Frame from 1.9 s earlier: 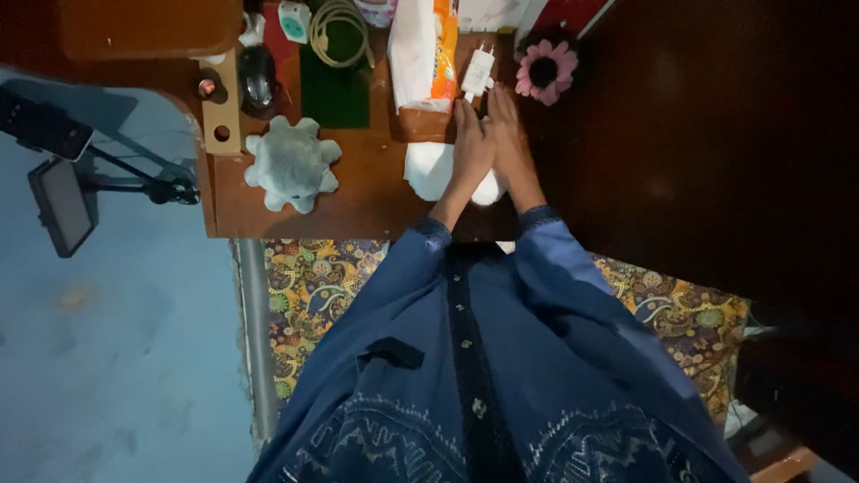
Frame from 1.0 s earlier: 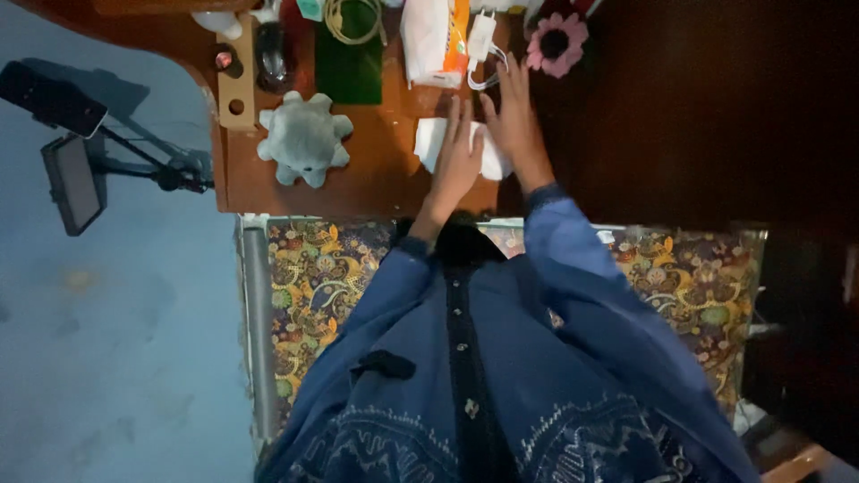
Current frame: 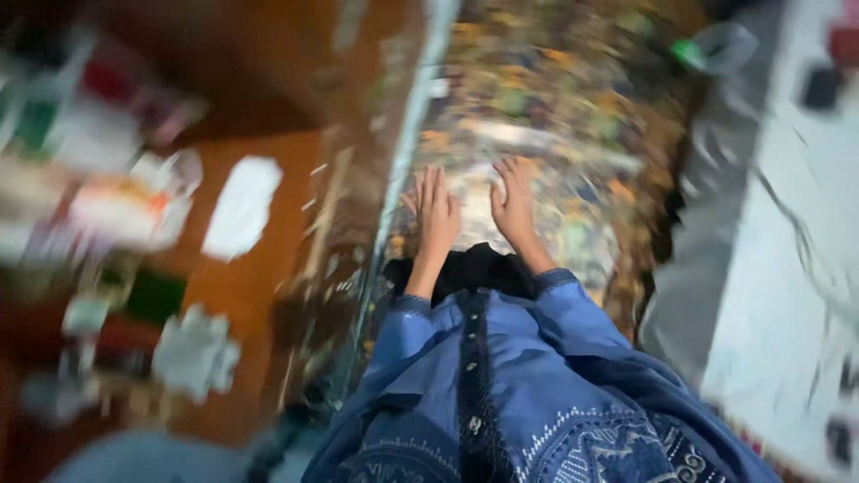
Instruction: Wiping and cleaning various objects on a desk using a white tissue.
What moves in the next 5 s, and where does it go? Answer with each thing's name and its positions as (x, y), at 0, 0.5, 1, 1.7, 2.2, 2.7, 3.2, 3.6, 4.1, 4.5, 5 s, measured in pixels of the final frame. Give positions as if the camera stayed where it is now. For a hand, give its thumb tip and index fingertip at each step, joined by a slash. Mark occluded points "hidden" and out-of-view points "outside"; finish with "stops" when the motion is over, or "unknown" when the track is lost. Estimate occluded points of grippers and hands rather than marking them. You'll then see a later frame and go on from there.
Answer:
blue razor: hidden hidden hidden (853, 336) (853, 336) (836, 341) (838, 321) outside (784, 421) (591, 433) (433, 391)
left hand: (452, 196)/(443, 169) (718, 292)/(742, 270) (823, 388)/outside outside outside outside (836, 326)/(828, 324) (855, 369)/(843, 370) (774, 408)/(760, 405) (593, 421)/(588, 423) (432, 382)/(429, 380)
right hand: (496, 186)/(497, 166) (760, 295)/(779, 284) (840, 421)/outside outside outside (809, 331)/(809, 338) (810, 320)/(803, 323) (846, 366)/(833, 359) (761, 391)/(754, 384) (584, 401)/(582, 402) (435, 335)/(429, 340)

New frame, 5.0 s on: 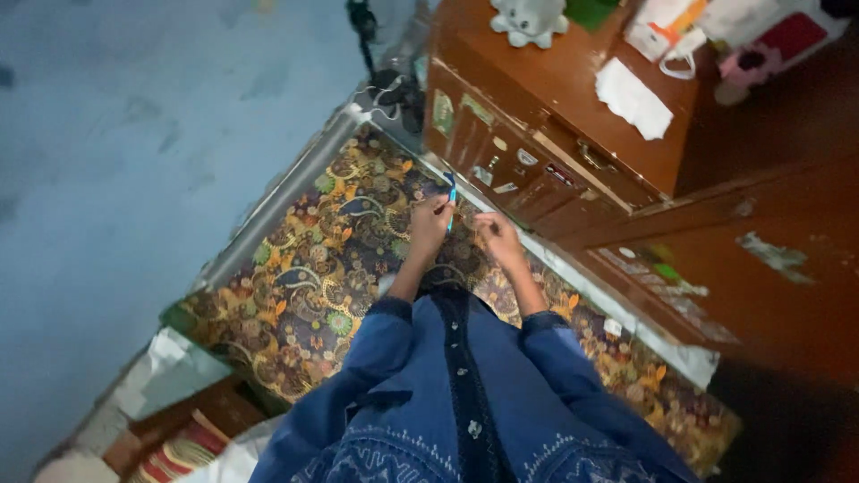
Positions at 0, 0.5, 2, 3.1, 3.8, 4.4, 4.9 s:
white tissue: (634, 99) (634, 99) (614, 71) (585, 95) (604, 94) (631, 84) (623, 94)
blue razor: (451, 199) (485, 135) hidden (594, 59) (613, 26) (598, 39) (598, 39)
left hand: (453, 202)/(451, 201) (482, 143)/(483, 140) (591, 99)/(587, 94) (589, 63)/(589, 67) (612, 29)/(603, 31) (593, 78)/(593, 70) (559, 188)/(571, 178)
right hand: (479, 224)/(476, 218) (566, 152)/(588, 145) (632, 84)/(635, 67) (594, 93)/(586, 86) (627, 100)/(635, 92) (644, 99)/(671, 90) (557, 184)/(582, 181)

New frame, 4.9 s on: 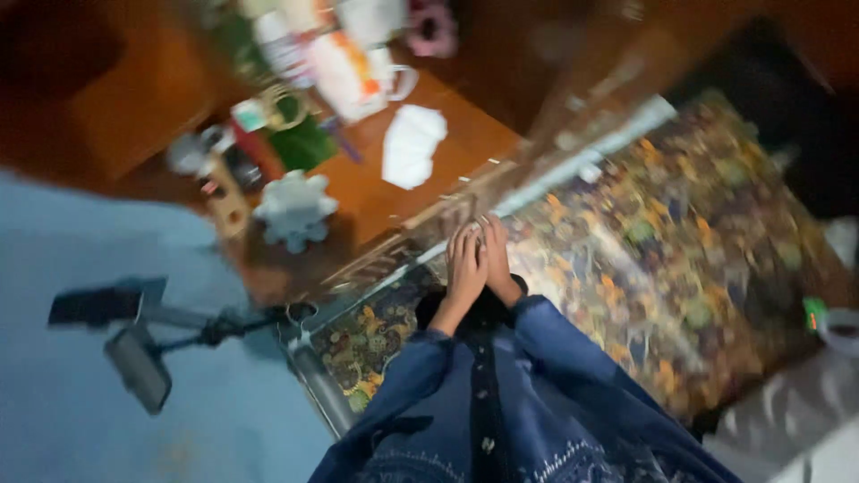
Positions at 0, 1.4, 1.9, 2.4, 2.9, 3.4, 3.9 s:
left hand: (484, 243)/(478, 226) outside outside outside outside outside outside
right hand: (475, 236)/(482, 212) outside outside outside outside outside outside

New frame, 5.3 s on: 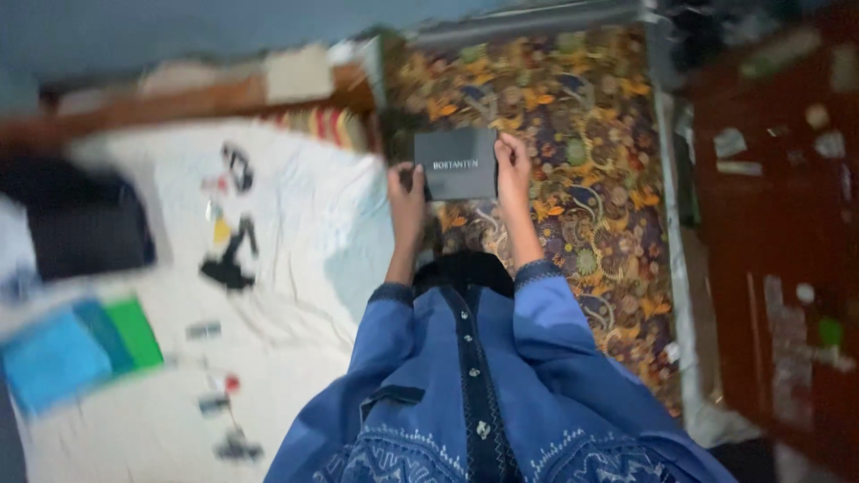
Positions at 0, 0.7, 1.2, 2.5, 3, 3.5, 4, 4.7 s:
black Bostanten box: (455, 164) (696, 105) (792, 136) outside outside outside outside outside
left hand: (417, 170)/(410, 168) (707, 67)/(659, 67) (807, 98)/(778, 105) outside outside outside outside outside
right hand: (500, 143)/(499, 137) (766, 97)/(745, 99) outside outside outside outside outside outside

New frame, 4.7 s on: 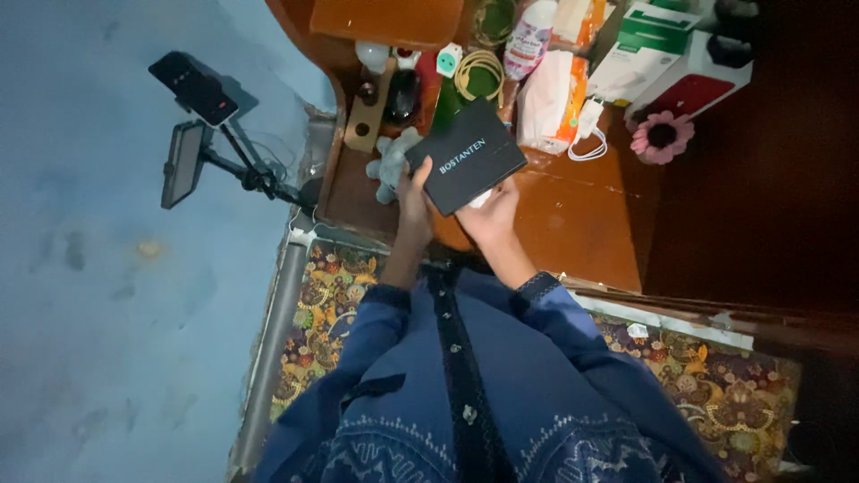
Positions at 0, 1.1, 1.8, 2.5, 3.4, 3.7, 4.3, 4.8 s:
white tissue: (481, 199) (499, 155) (531, 170) (475, 209) (474, 185) (473, 177) (525, 192) (535, 202)
black Bostanten box: (464, 156) (442, 193) (468, 166) (464, 254) (435, 193) (433, 189) (430, 168) (404, 95)
left hand: (425, 157)/(427, 148) (405, 163)/(421, 165) (421, 148)/(452, 143) (456, 212)/(470, 205) (395, 188)/(423, 174) (402, 184)/(430, 170) (375, 172)/(392, 162) (356, 134)/(387, 118)
right hand: (494, 166)/(470, 153) (522, 153)/(497, 138) (522, 170)/(522, 167) (471, 207)/(477, 198) (451, 226)/(446, 186) (455, 214)/(451, 175) (511, 215)/(521, 181) (417, 161)/(439, 110)

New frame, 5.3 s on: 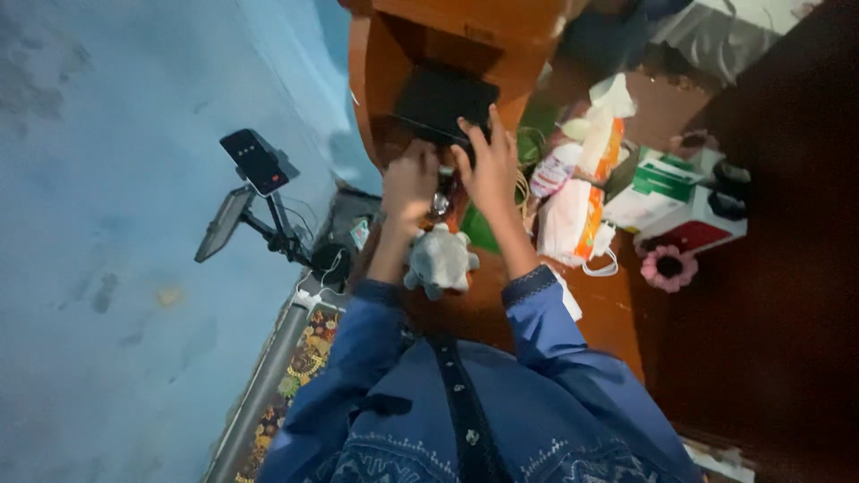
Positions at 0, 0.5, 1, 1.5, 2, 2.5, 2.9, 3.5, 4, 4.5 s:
black Bostanten box: (444, 106) (454, 88) (453, 87) (453, 87) hidden hidden hidden hidden hidden hidden
left hand: (436, 151)/(434, 155) (453, 123)/(445, 93) (462, 158)/(450, 117) (504, 383)/(515, 355) outside outside outside outside outside outside
right hand: (459, 145)/(467, 118) (464, 126)/(476, 101) (479, 164)/(509, 135) (570, 454)/(591, 438) outside outside outside outside outside outside

